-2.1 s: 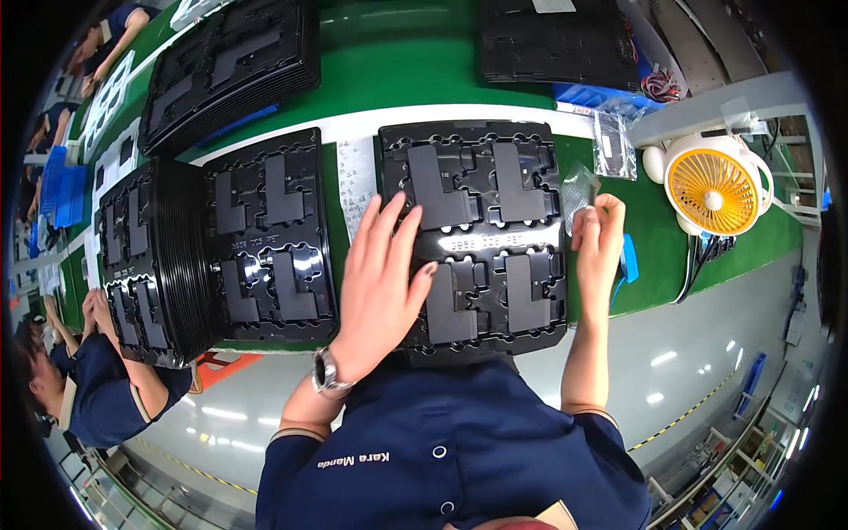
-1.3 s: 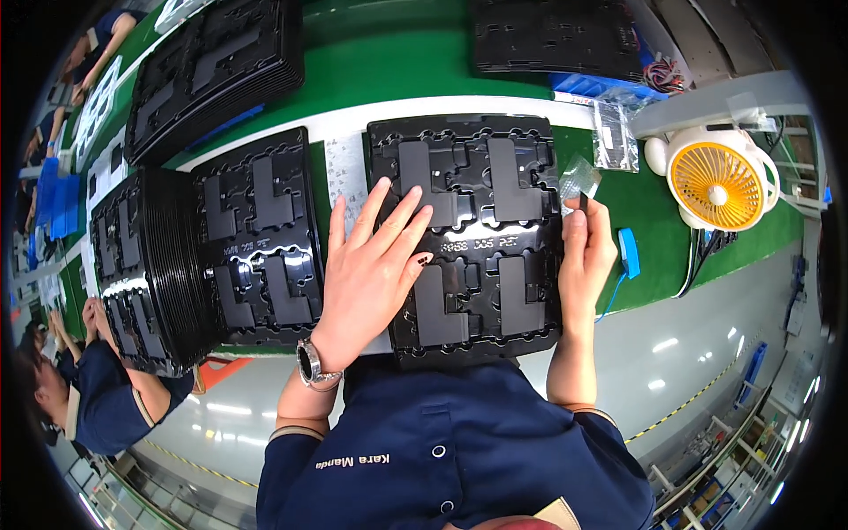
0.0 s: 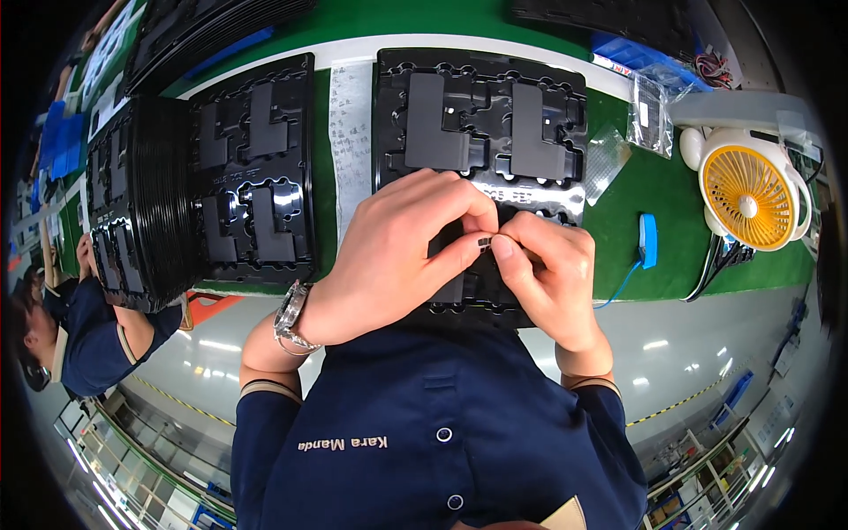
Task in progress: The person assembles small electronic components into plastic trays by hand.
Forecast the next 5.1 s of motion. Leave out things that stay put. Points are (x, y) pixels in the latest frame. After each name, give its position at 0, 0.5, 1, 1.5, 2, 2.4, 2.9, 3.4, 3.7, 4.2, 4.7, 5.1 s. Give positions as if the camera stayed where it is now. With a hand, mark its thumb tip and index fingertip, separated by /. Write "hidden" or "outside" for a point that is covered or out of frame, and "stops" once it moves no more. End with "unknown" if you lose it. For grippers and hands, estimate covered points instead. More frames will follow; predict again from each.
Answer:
dark L-shaped component: (533, 138) (533, 138) (533, 138) (531, 147) (537, 170) (497, 228) (490, 224) (490, 217) (490, 213) (532, 139) stops
left hand: (471, 242)/(475, 225) (502, 242)/(509, 229) (518, 226)/(523, 214) (519, 97)/(543, 76) (537, 183)/(553, 141) (511, 240)/(519, 220) (500, 242)/(509, 223) unknown
right hand: (494, 240)/(505, 248) (525, 240)/(526, 253) (550, 239)/(560, 251) (591, 226)/(586, 239) (625, 204)/(618, 218) (542, 229)/(538, 234) (527, 229)/(524, 234) (529, 224)/(526, 229) (546, 206)/(553, 209) (617, 210)/(602, 216) (528, 234)/(529, 232) (509, 239)/(515, 240)

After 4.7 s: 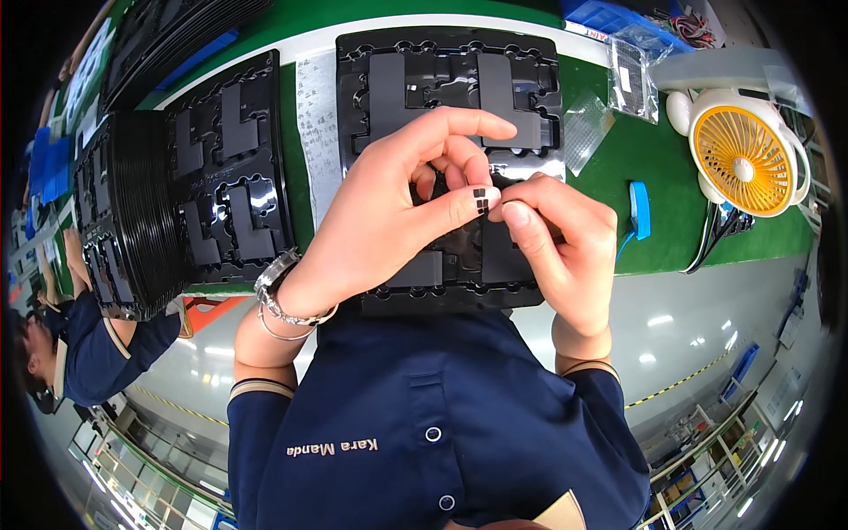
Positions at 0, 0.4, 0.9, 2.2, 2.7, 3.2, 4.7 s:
dark L-shaped component: (413, 270) (413, 270) (413, 270) (371, 240) (374, 239) (377, 240) hidden
left hand: (489, 198)/(499, 139) (484, 207)/(497, 146) (377, 211)/(391, 187) (393, 245)/(397, 222) (396, 249)/(397, 222) (396, 251)/(397, 220) (411, 255)/(420, 187)
right hand: (501, 206)/(503, 204) (482, 213)/(489, 214) (484, 224)/(503, 231) (417, 232)/(417, 236) (413, 230)/(416, 235) unknown

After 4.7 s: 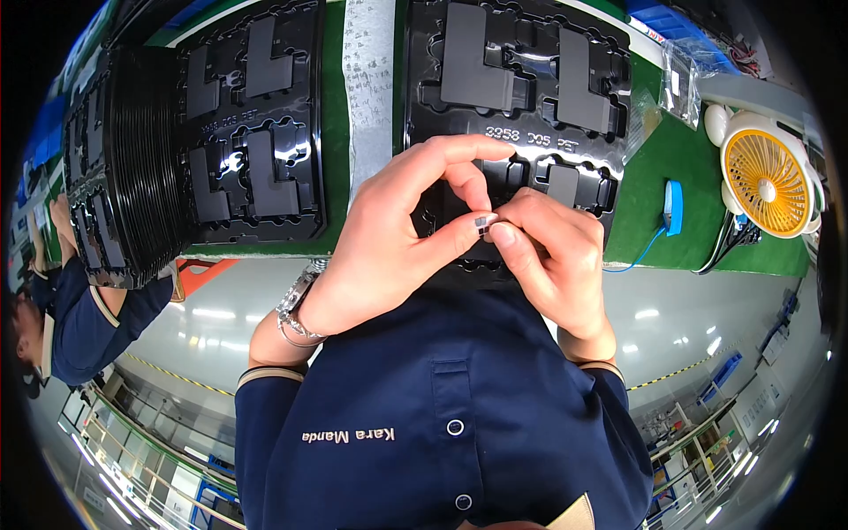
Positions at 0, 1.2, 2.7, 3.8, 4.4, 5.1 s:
black plastic tray: (513, 135) (513, 135) (513, 135) (513, 135) (450, 113) (263, 119)
dark L-shaped component: (562, 188) (575, 245) (522, 201) (277, 181) stops
left hand: (479, 224)/(501, 152) (551, 256)/(570, 223) (530, 221)/(535, 191) (413, 183)/(390, 115) (325, 185)/(287, 114) (209, 190)/(186, 162)
right hand: (490, 224)/(498, 223) (629, 219)/(622, 231) (554, 212)/(554, 213) (608, 172)/(615, 157) (645, 172)/(644, 161) (371, 77)/(366, 55)

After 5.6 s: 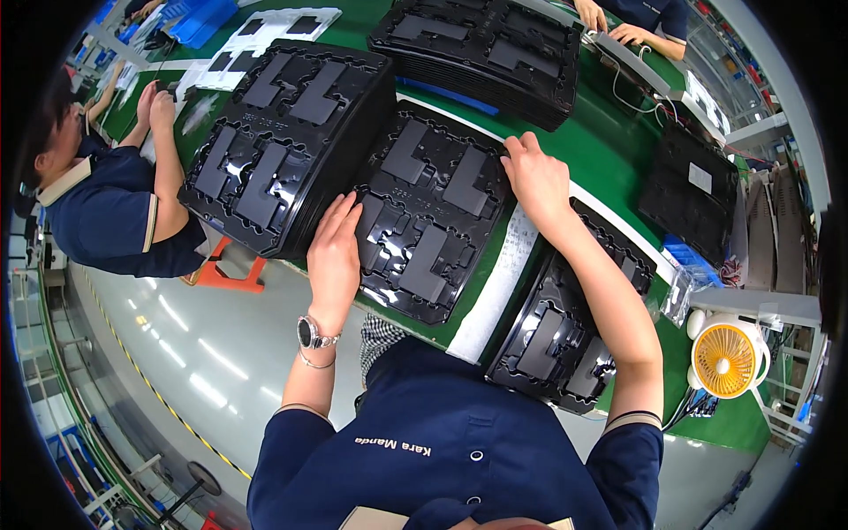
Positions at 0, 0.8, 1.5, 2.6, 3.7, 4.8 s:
black plastic tray: (420, 209) (437, 215) stops
dark L-shaped component: hidden (586, 261) (586, 261) (586, 261) (581, 272) (579, 326)
left hand: (348, 231)/(357, 205) (534, 313)/(534, 301) (573, 330)/(586, 321) (580, 274)/(589, 262) (581, 292)/(585, 282) (581, 336)/(583, 327)
right hand: (508, 162)/(517, 152) (570, 316)/(569, 315) (584, 338)/(586, 340) (608, 333)/(609, 341) (619, 330)/(617, 333) (593, 336)/(593, 337)

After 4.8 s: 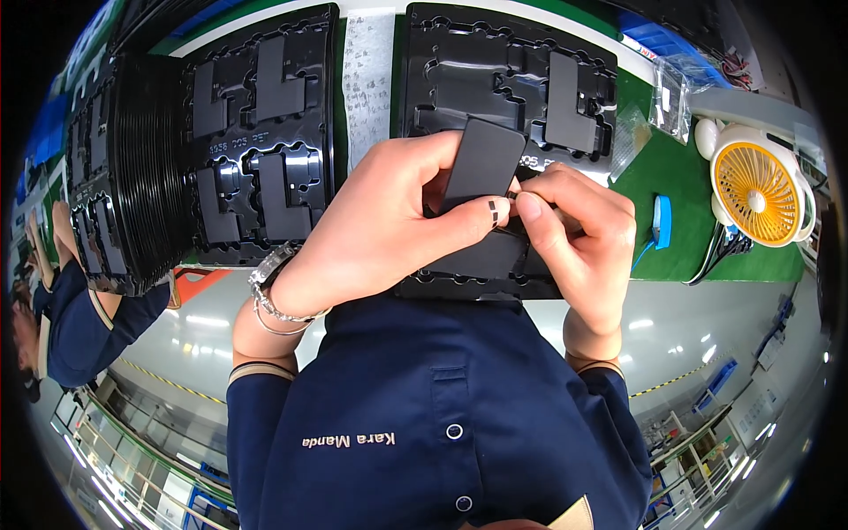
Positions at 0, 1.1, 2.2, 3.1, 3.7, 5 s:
dark L-shaped component: (480, 196) (465, 85) stops
dark L-shaped component: (566, 109) (566, 109) (566, 109) (566, 109) (573, 109) (517, 208)
left hand: (491, 210)/(496, 191) (463, 77)/(463, 31) (527, 191)/(541, 139) (543, 71)/(559, 56) (570, 70)/(583, 48) (530, 222)/(536, 201)
right hand: (518, 203)/(522, 202) (565, 180)/(564, 191) (527, 201)/(536, 200) (610, 195)/(613, 207) (625, 196)/(622, 212) (558, 215)/(555, 213)

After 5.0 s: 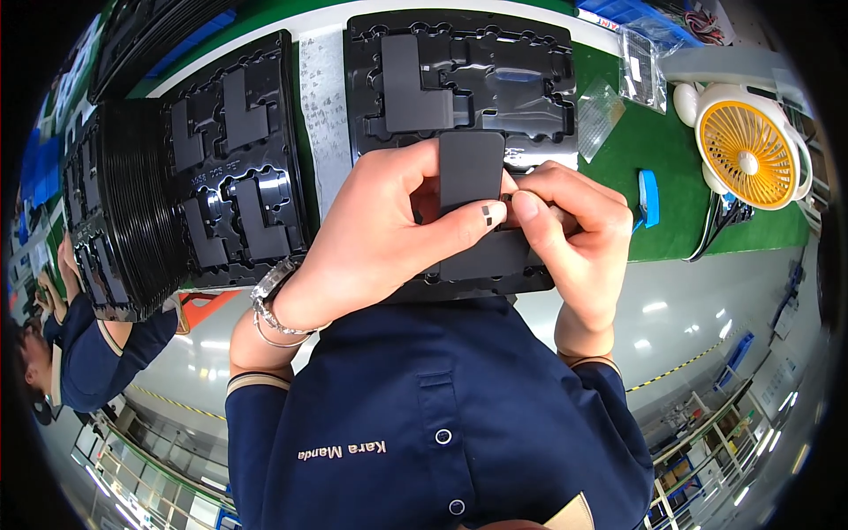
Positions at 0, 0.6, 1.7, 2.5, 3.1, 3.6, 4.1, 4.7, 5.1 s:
dark L-shaped component: (473, 201) (476, 192) (519, 93) stops
dark L-shaped component: (425, 241) (425, 241) (425, 241) (425, 241) (421, 253) (399, 232) (399, 231) (399, 224) (416, 228)
left hand: (484, 214)/(490, 192) (493, 192)/(499, 167) (484, 185)/(523, 110) (397, 213)/(423, 176) (425, 267)/(435, 240) (426, 240)/(431, 211) (422, 243)/(425, 214) (419, 237)/(424, 213) (419, 229)/(407, 167)
right hand: (514, 203)/(511, 202) (559, 175)/(561, 178) (502, 197)/(511, 197) (505, 200)/(516, 212) (475, 224)/(485, 229) (453, 224)/(455, 222) (451, 226)/(453, 224) (473, 202)/(484, 203) (486, 200)/(489, 203)

